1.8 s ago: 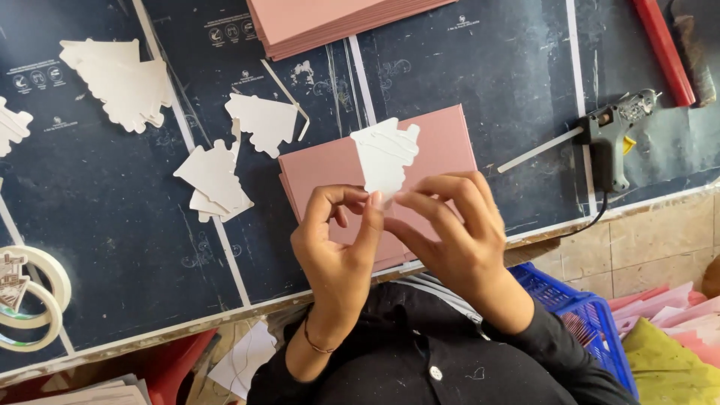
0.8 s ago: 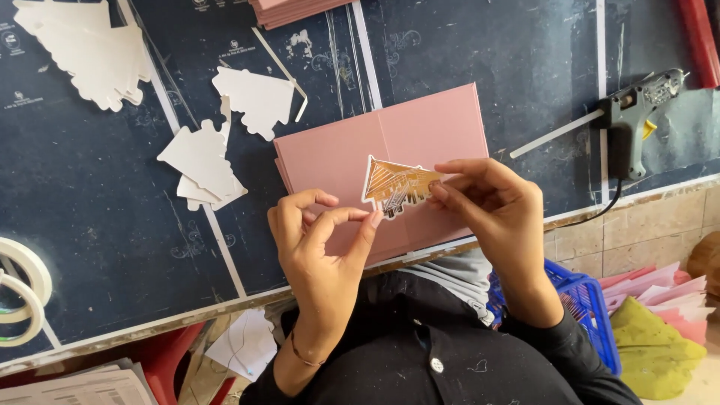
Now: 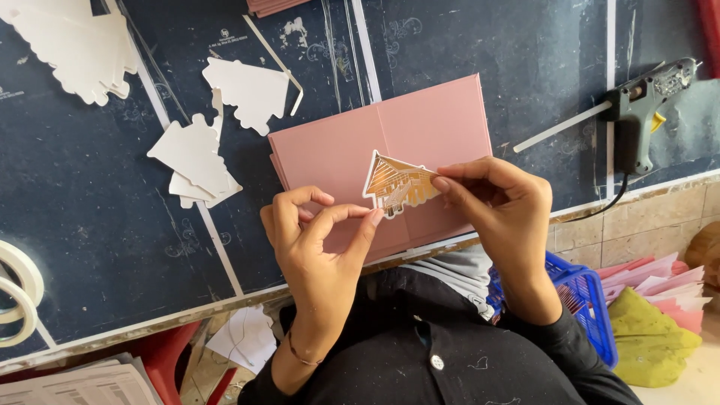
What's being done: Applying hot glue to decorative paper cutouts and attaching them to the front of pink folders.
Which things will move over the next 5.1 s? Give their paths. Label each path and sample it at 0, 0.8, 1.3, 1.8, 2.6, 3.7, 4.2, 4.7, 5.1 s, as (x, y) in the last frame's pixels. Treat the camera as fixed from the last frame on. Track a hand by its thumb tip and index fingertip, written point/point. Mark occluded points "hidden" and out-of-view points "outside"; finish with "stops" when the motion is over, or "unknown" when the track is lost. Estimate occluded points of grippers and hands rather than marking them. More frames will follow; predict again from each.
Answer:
black hot glue gun: (642, 105) (642, 105) (642, 105) (642, 105) (642, 105) (642, 105) (642, 105) (643, 105) (659, 102)
pink folder: outside outside outside outside outside outside outside outside (388, 170)
left hand: (381, 208)/(370, 209) (376, 197)/(364, 205) (377, 195)/(364, 206) (379, 194)/(365, 205) (405, 199)/(304, 99) (467, 102)/outside unknown
right hand: (436, 182)/(443, 176) (430, 173)/(437, 174) (428, 172)/(436, 174) (429, 172)/(436, 174) (447, 164)/(471, 141) (676, 139)/(673, 145) (615, 147)/(658, 130) (611, 127)/(657, 114) (630, 123)/(661, 118)

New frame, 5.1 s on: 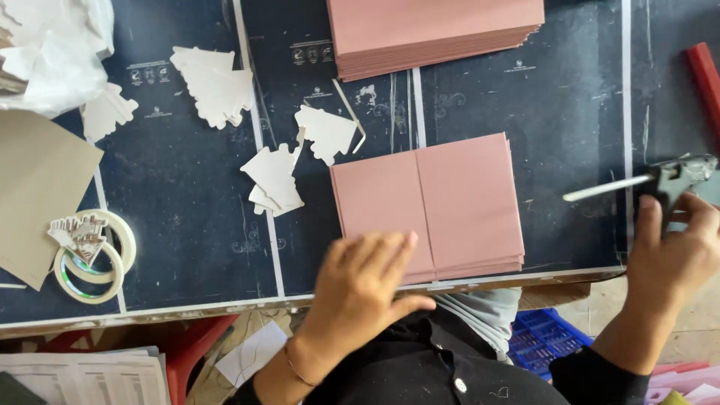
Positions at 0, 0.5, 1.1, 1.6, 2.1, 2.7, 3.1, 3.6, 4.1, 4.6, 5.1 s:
gold house paper cutout: (270, 171) (230, 160) (282, 189) (274, 200) (280, 204) (442, 212) (458, 212) (456, 217) (451, 198) (454, 206) (446, 198)
black hot glue gun: (677, 182) (694, 256) (670, 216) (643, 226) (620, 230) (587, 241) (548, 256) (542, 251) (527, 267) (553, 253) (533, 256)
left hand: (437, 306)/(410, 233) (226, 184)/(237, 184) (294, 215)/(279, 203) (257, 217)/(247, 211) (304, 223)/(279, 194) (423, 217)/(422, 209) (446, 223)/(438, 216) (446, 227)/(436, 221) (430, 213)/(422, 206) (437, 219)/(428, 212) (424, 212)/(415, 205)
right hand: (654, 199)/(683, 197) outside/(709, 218) (664, 247)/(638, 224) (630, 246)/(603, 239) (601, 244)/(577, 239) (557, 252)/(537, 248) (512, 259)/(521, 257) (511, 256)/(522, 251) (498, 268)/(518, 277) (519, 254)/(534, 258) (501, 259)/(527, 270)

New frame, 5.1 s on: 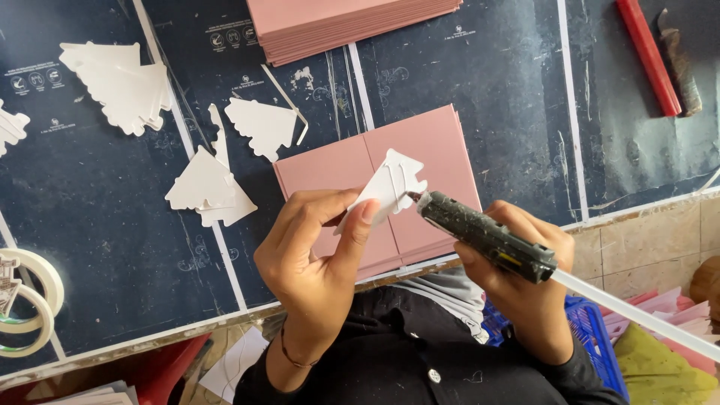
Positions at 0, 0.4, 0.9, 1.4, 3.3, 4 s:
gold house paper cutout: (389, 186) (389, 184) (389, 181) (376, 186) (435, 139) (381, 211)
black hot glue gun: (485, 235) (495, 237) (519, 233) (619, 137) hidden (597, 151)
left hand: (368, 204)/(357, 197) (364, 202)/(355, 196) (362, 200)/(352, 195) (347, 193)/(343, 173) (355, 239)/(344, 239) (354, 235)/(349, 236)
right hand: (457, 240)/(485, 246) (468, 242)/(493, 242) (496, 231)/(504, 233) (604, 164)/(641, 143) (458, 151)/(460, 137) (425, 215)/(424, 205)

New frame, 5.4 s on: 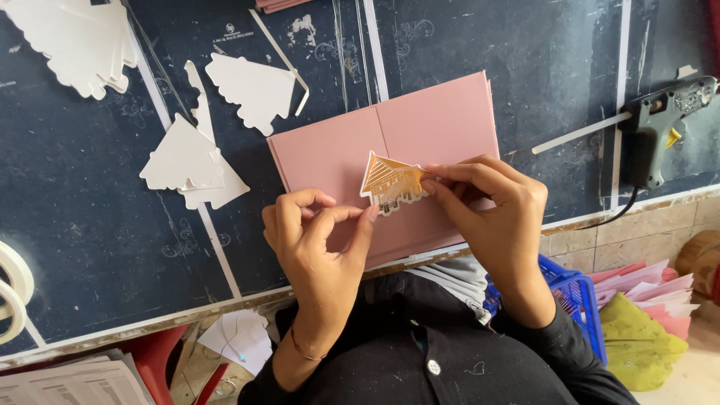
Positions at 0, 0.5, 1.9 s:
left hand: (376, 206)/(362, 215) (377, 205)/(361, 216) (367, 196)/(305, 145)
right hand: (427, 178)/(432, 170) (428, 176)/(430, 169) (461, 166)/(493, 127)

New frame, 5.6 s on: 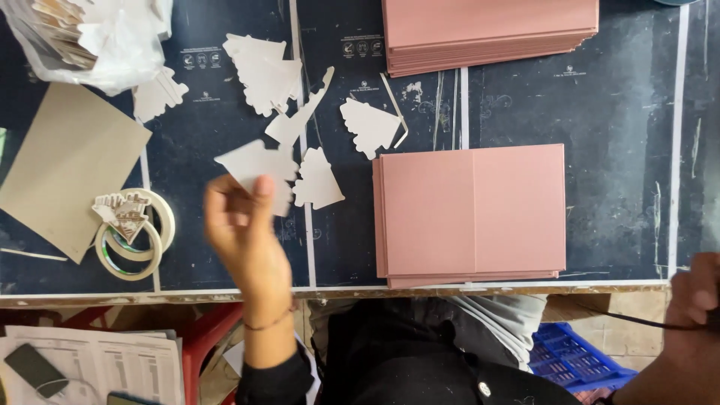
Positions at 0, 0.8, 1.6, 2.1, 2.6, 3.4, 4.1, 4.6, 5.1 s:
gold house paper cutout: (260, 171) (522, 253) (506, 199) (503, 195) (504, 200) (509, 183) (505, 186) (504, 184) (497, 180)
black hot glue gun: hidden (593, 217) (628, 224) (585, 247) (576, 243) (571, 266) (579, 252) (586, 257) (596, 267)
left hand: (268, 184)/(254, 185) (505, 259)/(492, 237) (479, 214)/(470, 216) (479, 212)/(469, 210) (478, 215)/(471, 213) (475, 198)/(468, 197) (470, 203)/(465, 197) (470, 199)/(463, 195) (467, 196)/(456, 201)
right hand: outside/(704, 261) (529, 252)/(545, 235) (583, 226)/(566, 232) (554, 258)/(536, 257) (544, 250)/(546, 250) (542, 269)/(562, 279) (546, 255)/(575, 269) (555, 261)/(579, 273) (567, 262)/(581, 268)

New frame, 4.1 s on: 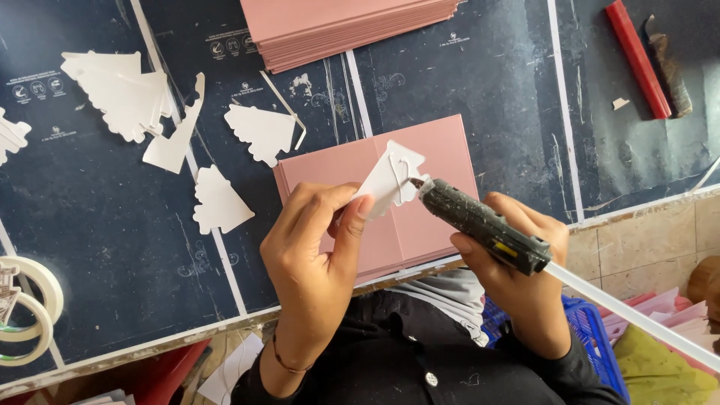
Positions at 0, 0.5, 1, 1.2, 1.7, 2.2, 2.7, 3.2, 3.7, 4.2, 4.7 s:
gold house paper cutout: (391, 177) (390, 175) (384, 172) (381, 168) (358, 151) (381, 199) (388, 165) (400, 189) (393, 209) (388, 207) (388, 204)
black hot glue gun: (484, 225) (490, 229) (507, 233) (584, 161) (617, 139) (601, 141) stops
left hand: (361, 201)/(359, 194) (360, 198)/(357, 193) (357, 194)/(352, 200) (353, 190)/(347, 196) (341, 187)/(351, 188) (355, 226)/(344, 222) (384, 211)/(371, 215) (363, 221)/(358, 220) (373, 232)/(363, 237) (370, 228)/(361, 235) (371, 224)/(361, 233)
right hand: (454, 235)/(487, 240) (460, 241)/(491, 244) (479, 234)/(497, 235) (544, 176)/(581, 173) (598, 166)/(633, 147) (548, 178)/(555, 164) (392, 224)/(403, 209) (437, 201)/(439, 184) (423, 210)/(424, 195) (418, 207)/(419, 195) (418, 204)/(420, 192)

